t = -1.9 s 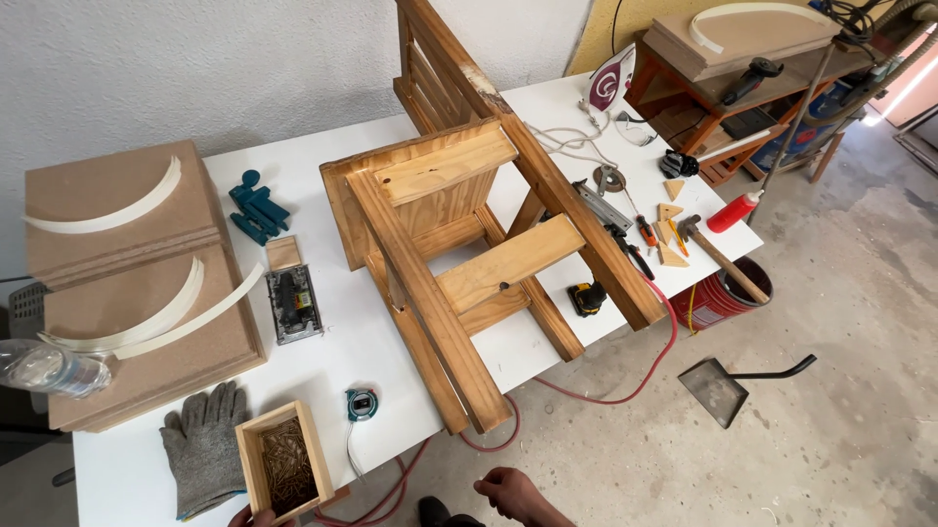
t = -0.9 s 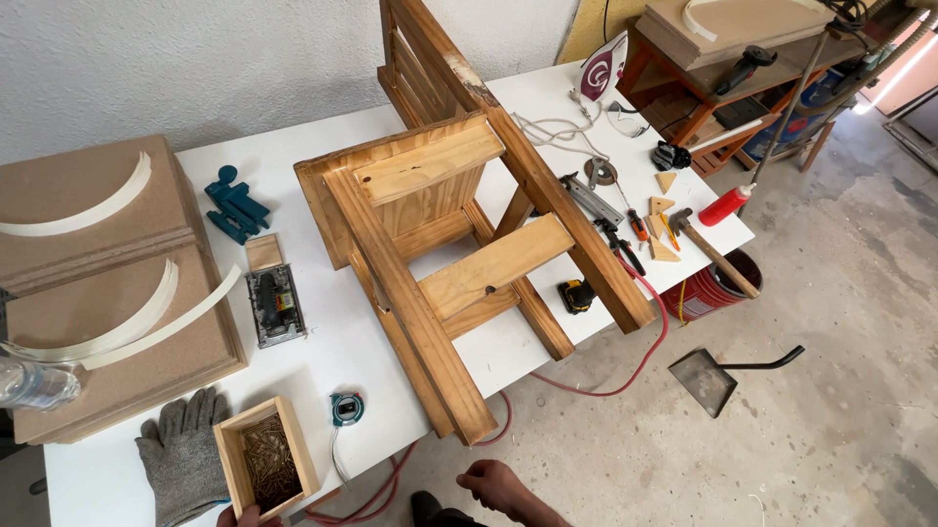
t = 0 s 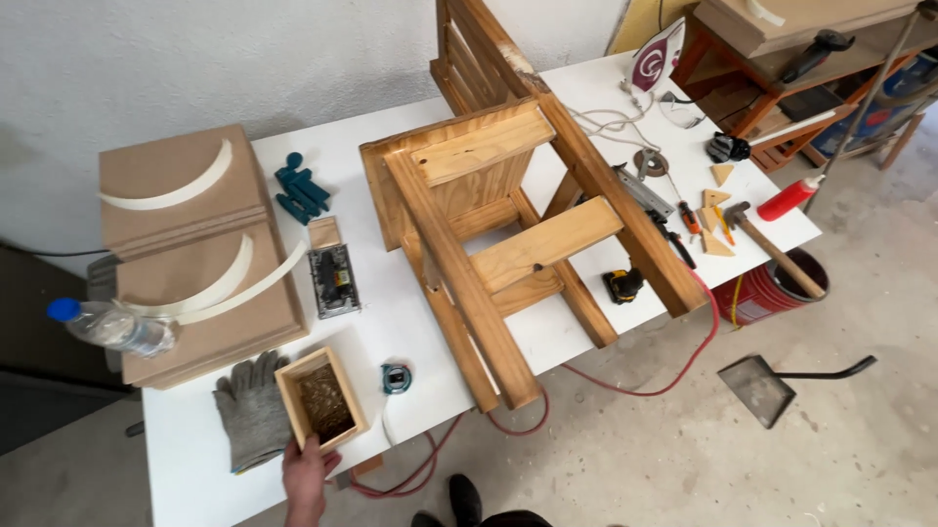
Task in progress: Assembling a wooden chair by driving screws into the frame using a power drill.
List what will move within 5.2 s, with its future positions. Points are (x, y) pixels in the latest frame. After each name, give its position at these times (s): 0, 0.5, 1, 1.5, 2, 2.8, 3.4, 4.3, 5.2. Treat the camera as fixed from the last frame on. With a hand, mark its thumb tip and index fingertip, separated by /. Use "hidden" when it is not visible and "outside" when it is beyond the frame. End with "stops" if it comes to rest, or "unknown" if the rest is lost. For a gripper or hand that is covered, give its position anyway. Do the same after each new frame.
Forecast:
wooden chair: (501, 205) (501, 205) (501, 205) (501, 205) (501, 205) (501, 205) (501, 205) (501, 205) (540, 185)
left hand: (312, 436)/(310, 433) (315, 425)/(319, 441) (432, 443)/(440, 452) (521, 347)/(484, 366) (478, 337)/(452, 324) (374, 315)/(440, 305) (388, 309)/(448, 304) (451, 322)/(451, 304) (588, 275)/(572, 269)

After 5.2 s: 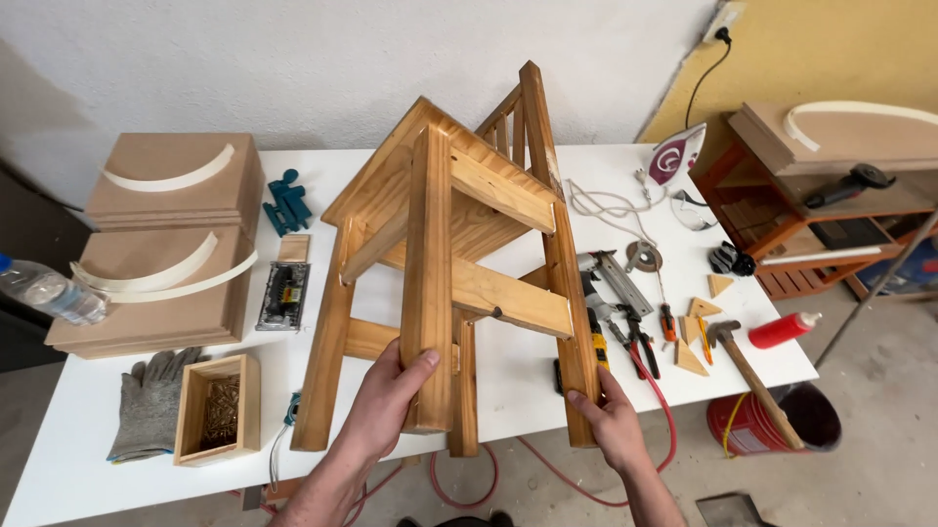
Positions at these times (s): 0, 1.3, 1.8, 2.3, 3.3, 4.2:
wooden chair: (462, 249) (473, 266) (471, 268) (451, 284) (471, 275) (473, 274)
left hand: (431, 352)/(436, 341) (597, 391)/(563, 397) (613, 396)/(569, 399) (396, 504)/(391, 520) (221, 412)/(229, 412) (238, 415)/(236, 408)
right hand: (571, 393)/(592, 366) (510, 434)/(535, 396) (516, 424)/(521, 418) (502, 444)/(529, 411) (506, 436)/(530, 419) (508, 434)/(533, 421)

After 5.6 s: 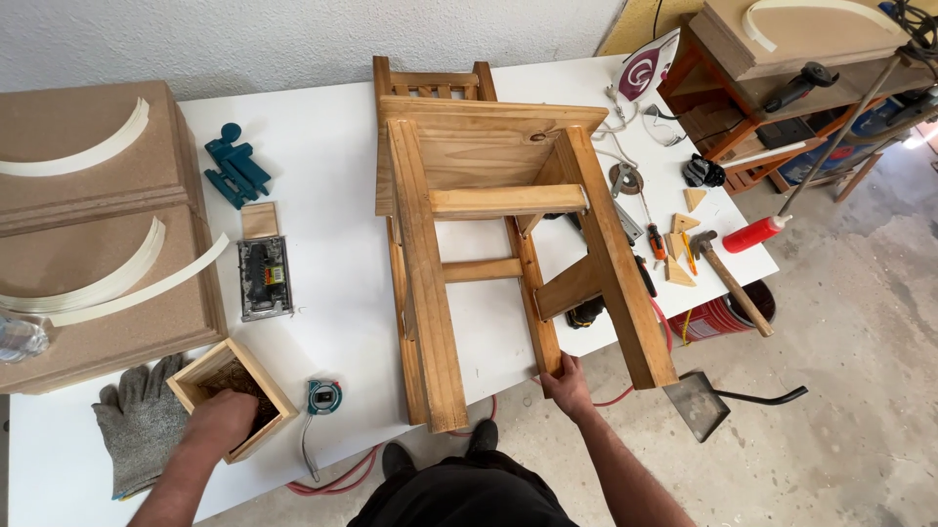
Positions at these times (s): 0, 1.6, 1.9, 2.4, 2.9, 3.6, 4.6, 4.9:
yellow cordless drill: (585, 312) (590, 287) (628, 302) (729, 349) (769, 341) (763, 497) (806, 334) (824, 265)
small metal screw: hidden hidden hidden (743, 334) (772, 370) (661, 515) (697, 315) (676, 283)
left hand: (228, 426)/(240, 432) (478, 476)/(472, 471) (587, 429)/(573, 420) (743, 338)/(741, 330) (774, 377)/(774, 372) (667, 523)/(662, 519) (706, 320)/(698, 312) (687, 291)/(676, 280)
right hand: (542, 372)/(557, 355) (581, 309)/(587, 286) (621, 316)/(617, 303) (721, 368)/(703, 344) (775, 359)/(745, 349) outside/(759, 516) unknown

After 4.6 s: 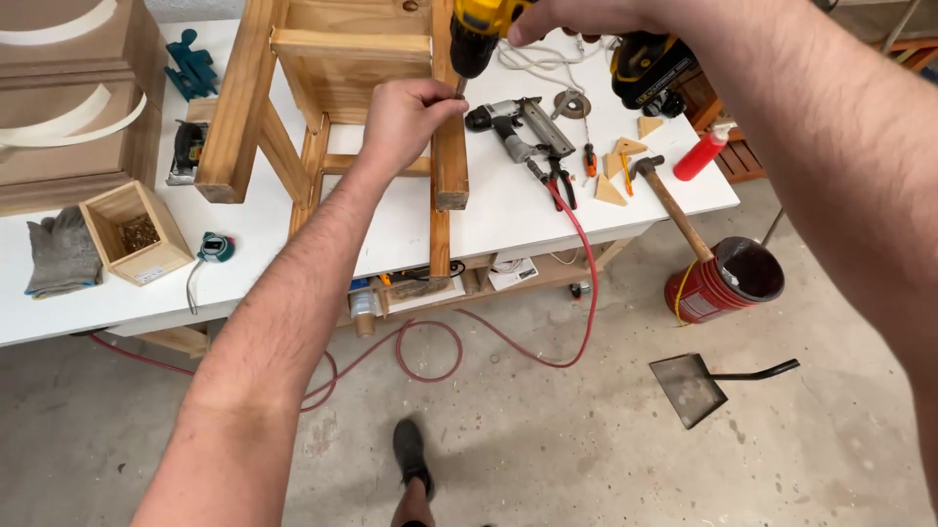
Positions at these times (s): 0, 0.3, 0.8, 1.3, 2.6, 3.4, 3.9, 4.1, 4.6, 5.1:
yellow cordless drill: (502, 60) outside outside outside outside outside outside stops
small metal screw: (459, 98) (458, 80) (468, 71) (451, 76) (432, 75) (435, 78) stops
left hand: (468, 104)/(463, 98) (467, 87)/(463, 81) (471, 80)/(466, 78) (456, 82)/(449, 84) (441, 72)/(432, 79) stops

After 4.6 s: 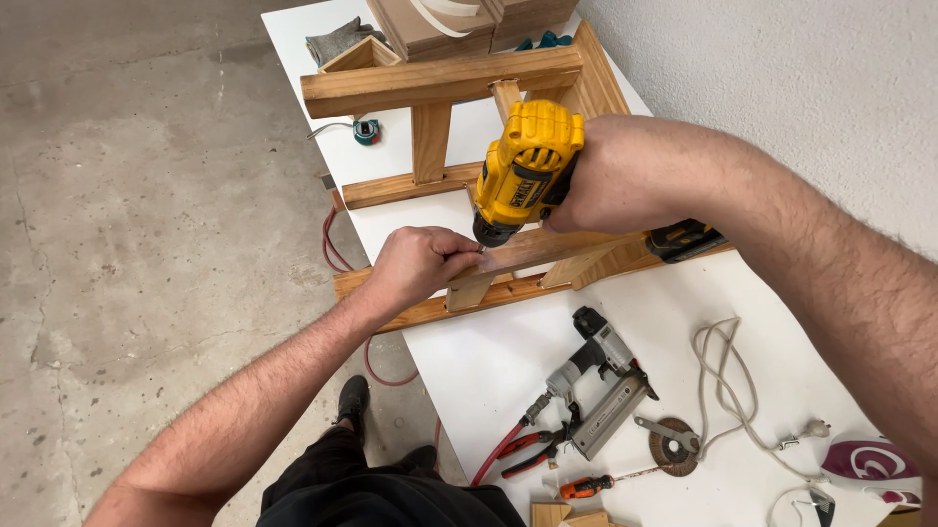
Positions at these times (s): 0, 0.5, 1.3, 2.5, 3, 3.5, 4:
yellow cordless drill: (528, 167) (531, 170) (522, 175) (536, 187) (530, 198) stops
left hand: (483, 260)/(477, 251) (481, 257)/(477, 248) (477, 256)/(477, 243) (575, 207)/(527, 152) (572, 208)/(524, 154) stops
right hand: (553, 219)/(540, 211) (557, 217)/(549, 212) (551, 217)/(541, 218) (584, 232)/(584, 234) (570, 234)/(578, 235) (573, 241)/(583, 240) (564, 239)/(572, 237)

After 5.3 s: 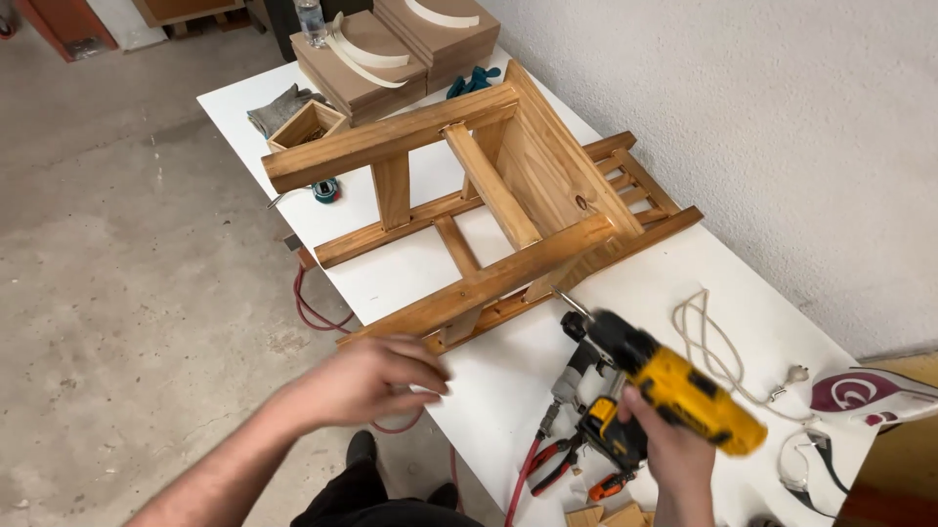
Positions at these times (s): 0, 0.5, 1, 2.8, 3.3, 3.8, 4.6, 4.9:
yellow cordless drill: (671, 388) (537, 486) outside hidden hidden outside outside (634, 409)
small metal screw: hidden hidden hidden (378, 455) (411, 488) (427, 504) outside hidden
left hand: (442, 401)/(449, 397) (287, 212)/(287, 210) (339, 147)/(335, 150) (384, 443)/(374, 436) (406, 471)/(401, 469) (429, 486)/(414, 488) outside (475, 379)/(480, 379)

